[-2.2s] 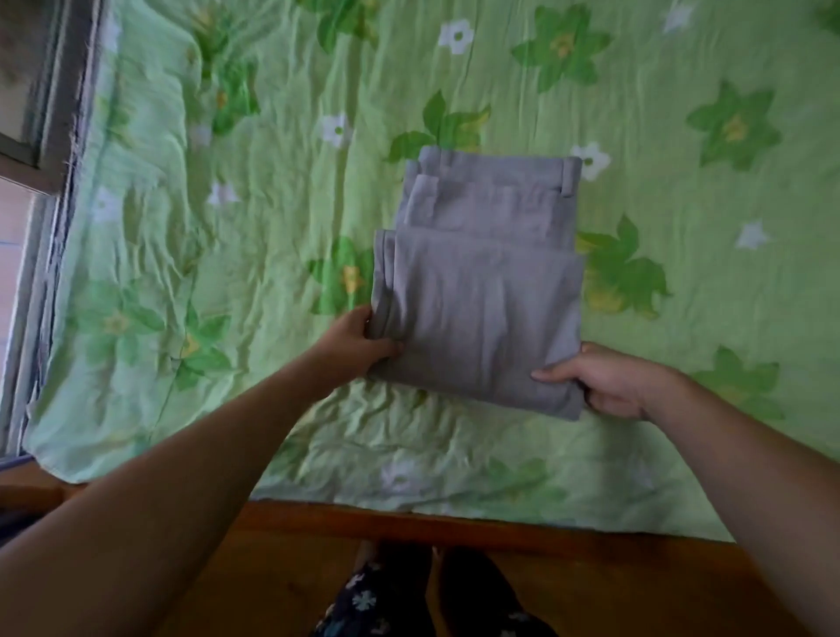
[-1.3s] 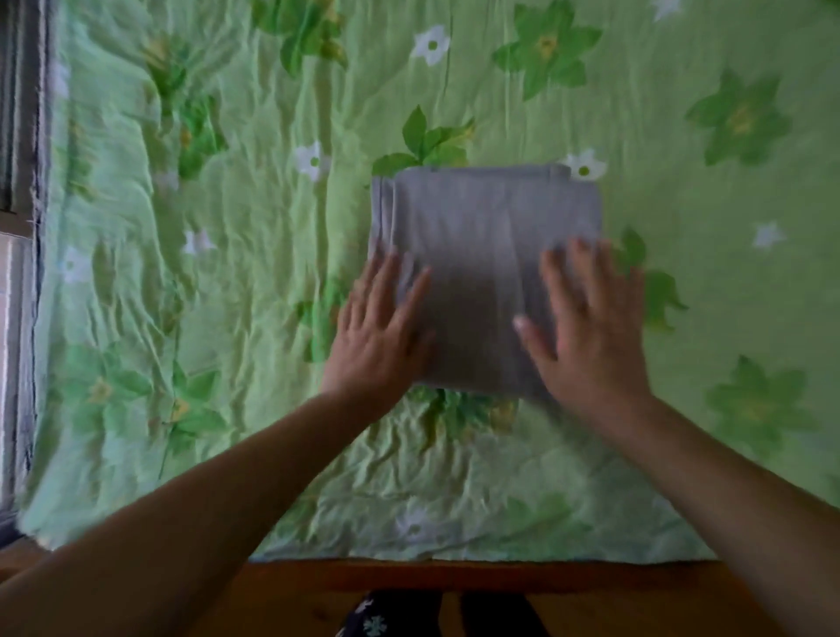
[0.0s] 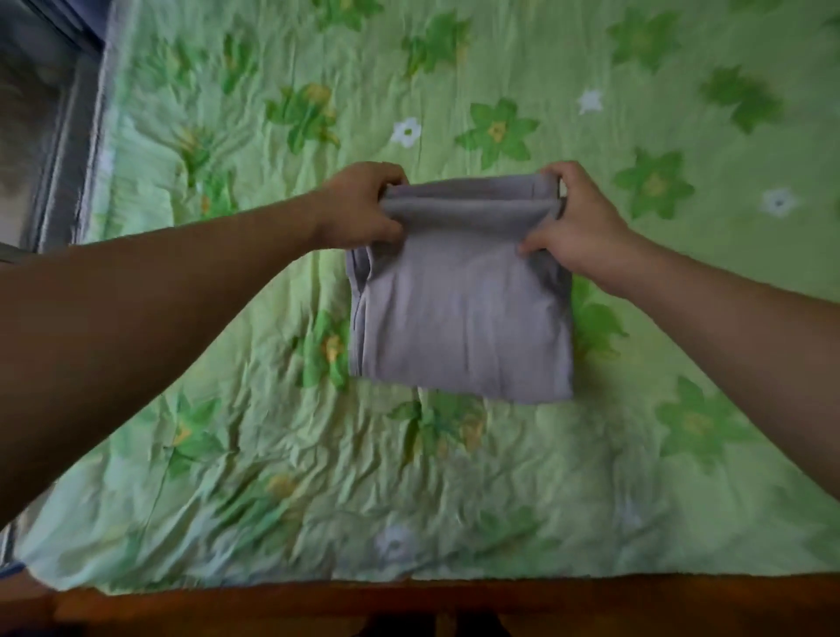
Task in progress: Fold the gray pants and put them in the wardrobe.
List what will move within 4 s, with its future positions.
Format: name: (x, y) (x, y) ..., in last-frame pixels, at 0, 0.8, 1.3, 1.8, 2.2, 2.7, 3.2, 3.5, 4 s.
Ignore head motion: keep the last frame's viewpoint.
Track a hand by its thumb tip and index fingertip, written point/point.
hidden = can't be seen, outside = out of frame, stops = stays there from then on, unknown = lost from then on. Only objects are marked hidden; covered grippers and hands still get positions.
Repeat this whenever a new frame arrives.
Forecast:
gray pants: (462, 289) (481, 322) (473, 312) (475, 318) (549, 266) hidden hidden hidden hidden
left hand: (400, 233)/(402, 212) (452, 342)/(449, 300) (459, 309)/(447, 271) (426, 327)/(417, 285) (480, 268)/(482, 197) unknown
right hand: (519, 244)/(537, 178) (495, 365)/(505, 327) (471, 301)/(487, 264) (517, 340)/(524, 290) (613, 287)/(623, 219) unknown

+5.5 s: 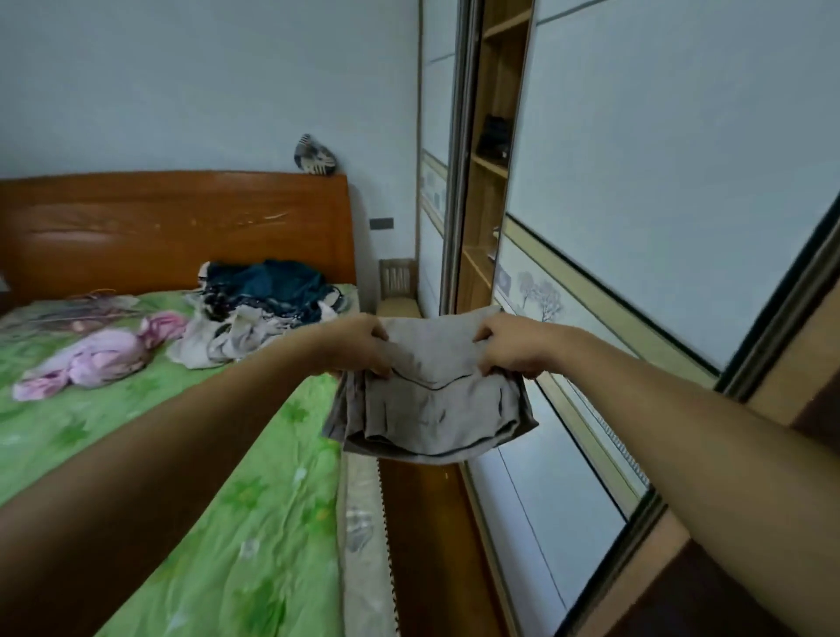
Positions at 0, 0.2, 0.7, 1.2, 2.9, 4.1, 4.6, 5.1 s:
gray pants: (432, 386) (419, 335) (387, 241) (382, 206) (495, 107) (595, 129) (592, 145) (574, 136)
left hand: (392, 372)/(390, 343) (384, 331)/(381, 311) (363, 247)/(359, 233) (361, 211)/(356, 201) (512, 112)/(524, 103) (610, 133)/(621, 128) (603, 150)/(608, 158) (591, 134)/(598, 139)
right hand: (479, 369)/(478, 350) (456, 325)/(457, 317) (412, 244)/(411, 240) (403, 207)/(403, 207) (539, 117)/(554, 114) unknown

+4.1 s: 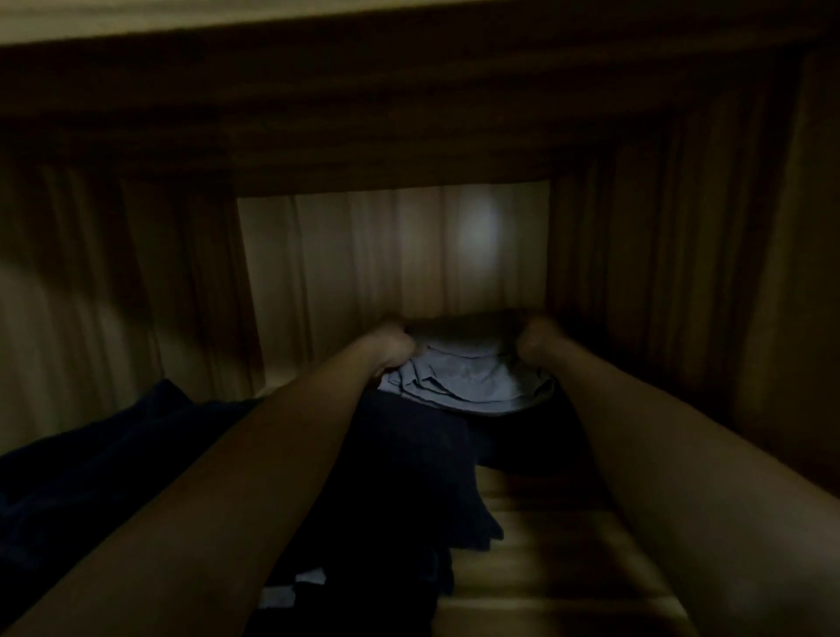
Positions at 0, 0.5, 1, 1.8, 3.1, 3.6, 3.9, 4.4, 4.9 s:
gray pants: (466, 364) (463, 394) (475, 403) (608, 590) (608, 590) (608, 590) (608, 590) hidden hidden
white sliding wardrobe door: outside outside outside outside outside outside outside (189, 332) (213, 369)
left hand: (428, 352)/(412, 335) (454, 388)/(438, 393) (437, 372)/(422, 371) (125, 561)/(123, 553) outside outside/(179, 448) outside/(409, 449) outside/(750, 451) outside

